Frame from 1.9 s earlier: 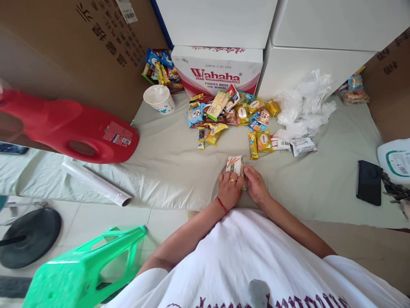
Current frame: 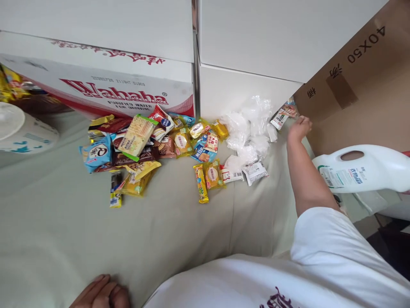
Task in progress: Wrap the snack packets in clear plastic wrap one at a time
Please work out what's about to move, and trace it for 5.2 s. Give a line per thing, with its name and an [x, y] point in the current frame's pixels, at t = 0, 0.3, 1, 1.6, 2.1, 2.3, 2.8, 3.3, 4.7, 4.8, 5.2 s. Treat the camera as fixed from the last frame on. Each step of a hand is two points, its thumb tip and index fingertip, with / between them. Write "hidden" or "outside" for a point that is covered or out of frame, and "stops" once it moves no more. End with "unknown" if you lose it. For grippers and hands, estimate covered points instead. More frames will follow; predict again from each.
clear plastic wrap sheet: [272, 133] [269, 131] [226, 186] [188, 209] [182, 216] [182, 217] [180, 206] [197, 199] [118, 235] stops
white paper cup with blue print: [22, 131] [22, 131] [22, 131] [22, 131] [22, 131] [22, 131] [22, 131] [22, 131] [166, 216] [167, 215] [165, 224]
crumpled wad of clear plastic: [8, 120] [8, 120] [8, 120] [8, 120] [8, 120] [8, 120] [8, 120] [8, 120] [160, 220] [160, 219] [165, 218]
right hand: [303, 119]/[295, 119] [275, 130]/[276, 133] [233, 209]/[240, 203] [232, 237]/[239, 227] unknown

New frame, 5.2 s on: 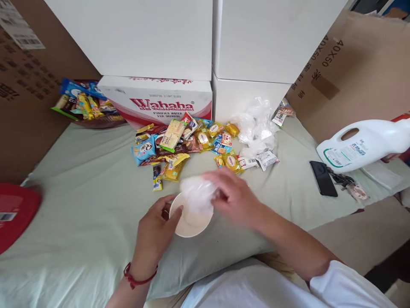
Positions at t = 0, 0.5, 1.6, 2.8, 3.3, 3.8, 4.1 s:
white paper cup with blue print: [192, 214] [196, 223] [197, 232] [292, 100] [292, 98] stops
crumpled wad of clear plastic: [197, 193] [244, 137] stops
translucent pink plastic bowl: [96, 115] [96, 115] [96, 115] [96, 115] [96, 115] [90, 115] [77, 157]
bunch of assorted snack packets: [83, 102] [83, 102] [83, 102] [83, 102] [83, 102] [79, 104] [67, 145]
silvery white snack packet: [266, 159] hidden [221, 153] stops
white and red snack packet: [247, 162] [247, 162] [208, 159] stops
yellow cake packet with oval label: [232, 163] [232, 163] [195, 164] [194, 168] stops
left hand: [180, 207]/[177, 201] [186, 212]/[185, 212] [191, 220]/[189, 218] unknown
right hand: [210, 194]/[198, 178] [247, 137]/[251, 130] [210, 175]/[210, 158] [292, 116]/[292, 117] [279, 200]/[277, 191] stops

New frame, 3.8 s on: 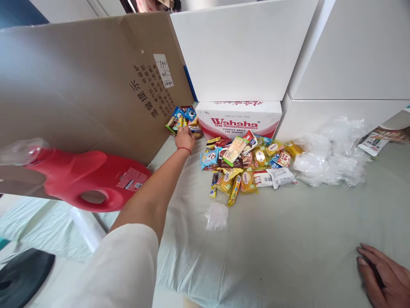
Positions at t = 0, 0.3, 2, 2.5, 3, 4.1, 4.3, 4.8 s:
clear plastic wrap sheet: [217, 216] [217, 216] [217, 216] [217, 216] [217, 216] [261, 235] [266, 234] [270, 227]
translucent pink plastic bowl: [187, 127] [175, 156] outside outside outside stops
bunch of assorted snack packets: [183, 120] [173, 147] [255, 161] stops
left hand: [193, 134]/[190, 135] [190, 161]/[186, 160] [312, 243]/[313, 245] [229, 252]/[226, 249] [187, 228]/[181, 224] [261, 231]/[257, 233] [264, 229]/[263, 231] [255, 219]/[249, 222]
right hand: [359, 266]/[354, 250] [359, 265]/[354, 250] outside outside outside [280, 235]/[272, 236] [286, 242]/[274, 218] [295, 233]/[295, 221]

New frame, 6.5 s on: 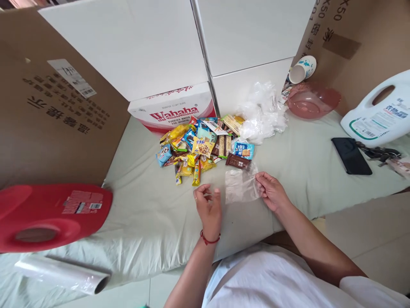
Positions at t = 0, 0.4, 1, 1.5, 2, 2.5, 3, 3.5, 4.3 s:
clear plastic wrap sheet: [242, 184] [250, 188] [241, 183] [252, 190] [262, 194] [238, 190] [235, 206] [233, 219] [238, 213]
left hand: [222, 187]/[215, 185] [240, 187]/[239, 186] [208, 190]/[207, 189] [224, 206]/[232, 205] [246, 195]/[247, 174] [215, 183]/[212, 190] [202, 199]/[205, 208] [197, 213]/[182, 202] [210, 192]/[211, 204]
right hand: [255, 175]/[258, 180] [261, 175]/[264, 179] [272, 172]/[274, 173] [241, 199]/[235, 202] [261, 201]/[259, 201] [274, 206]/[266, 208] [249, 189]/[251, 174] [237, 183]/[238, 184] [247, 185]/[248, 178]

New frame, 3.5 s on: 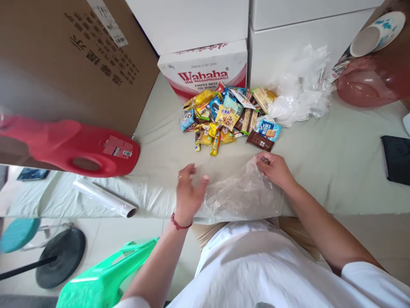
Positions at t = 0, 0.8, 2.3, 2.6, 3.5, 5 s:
clear plastic wrap sheet: [243, 193] [249, 189] [248, 171] [239, 175] [248, 182] [246, 188]
left hand: [212, 179]/[199, 167] [226, 164]/[224, 175] [211, 161]/[211, 169] [211, 158]/[211, 164] [227, 175]/[227, 172] [235, 184]/[224, 164]
right hand: [255, 161]/[254, 163] [264, 165]/[266, 159] [251, 159]/[255, 161] [246, 186]/[244, 189] [217, 215]/[214, 216] [261, 152]/[261, 140]

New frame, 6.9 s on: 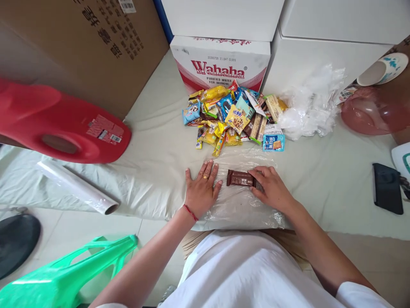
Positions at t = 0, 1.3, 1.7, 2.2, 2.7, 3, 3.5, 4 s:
pale yellow square snack packet: [237, 119] [237, 119] [237, 119] [237, 119] [252, 161] [259, 162] [277, 162] [288, 164]
green-edged wafer packet: [258, 128] [258, 128] [258, 128] [258, 128] [258, 128] [258, 128] [274, 143] [275, 144]
right hand: [251, 188]/[247, 173] [258, 182]/[247, 184] [239, 192]/[233, 175] [243, 186]/[240, 175] [259, 173]/[244, 159] [265, 170]/[251, 170] [276, 134]/[269, 134] [288, 172]/[282, 156]

